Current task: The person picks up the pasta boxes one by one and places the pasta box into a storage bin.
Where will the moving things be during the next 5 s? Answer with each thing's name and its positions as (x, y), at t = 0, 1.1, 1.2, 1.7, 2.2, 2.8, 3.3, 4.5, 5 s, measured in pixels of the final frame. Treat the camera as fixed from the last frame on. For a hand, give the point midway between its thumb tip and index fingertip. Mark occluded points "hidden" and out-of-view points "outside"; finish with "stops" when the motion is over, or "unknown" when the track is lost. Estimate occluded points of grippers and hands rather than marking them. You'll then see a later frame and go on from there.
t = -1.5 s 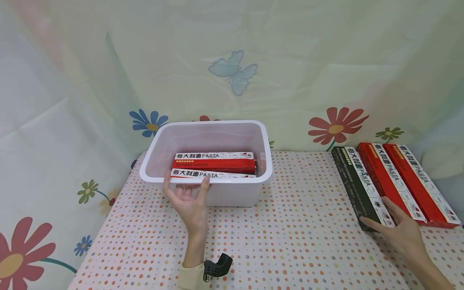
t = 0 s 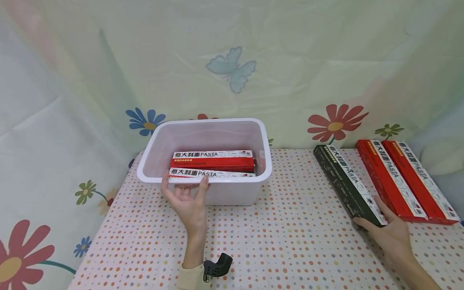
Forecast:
black and white pasta box: (349, 185) (262, 138) (253, 137) (219, 151) (207, 166) (208, 166) (208, 171) stops
right hand: (381, 206) (305, 150) (293, 148) (255, 153) (242, 162) (243, 164) (244, 164) (427, 181) (422, 194)

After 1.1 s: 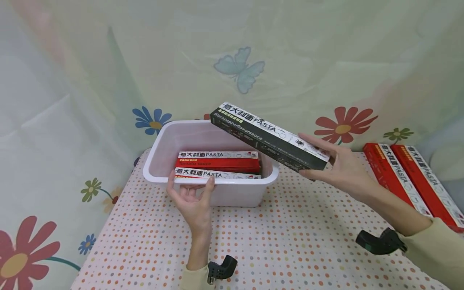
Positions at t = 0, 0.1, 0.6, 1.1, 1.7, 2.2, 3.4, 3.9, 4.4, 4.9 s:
black and white pasta box: (268, 139) (259, 138) (224, 152) (212, 166) (214, 166) (213, 172) stops
right hand: (312, 153) (299, 150) (261, 155) (247, 164) (248, 165) (250, 166) (438, 187) (432, 200) (431, 201) (430, 205)

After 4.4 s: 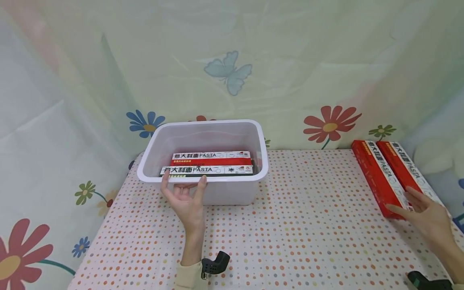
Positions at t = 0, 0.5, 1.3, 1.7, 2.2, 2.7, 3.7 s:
red and white pasta box: (383, 178) (382, 178) (379, 176) (377, 177) (342, 165) (276, 136) hidden
right hand: (414, 193) (413, 197) (403, 198) (405, 197) (376, 184) (317, 151) unknown

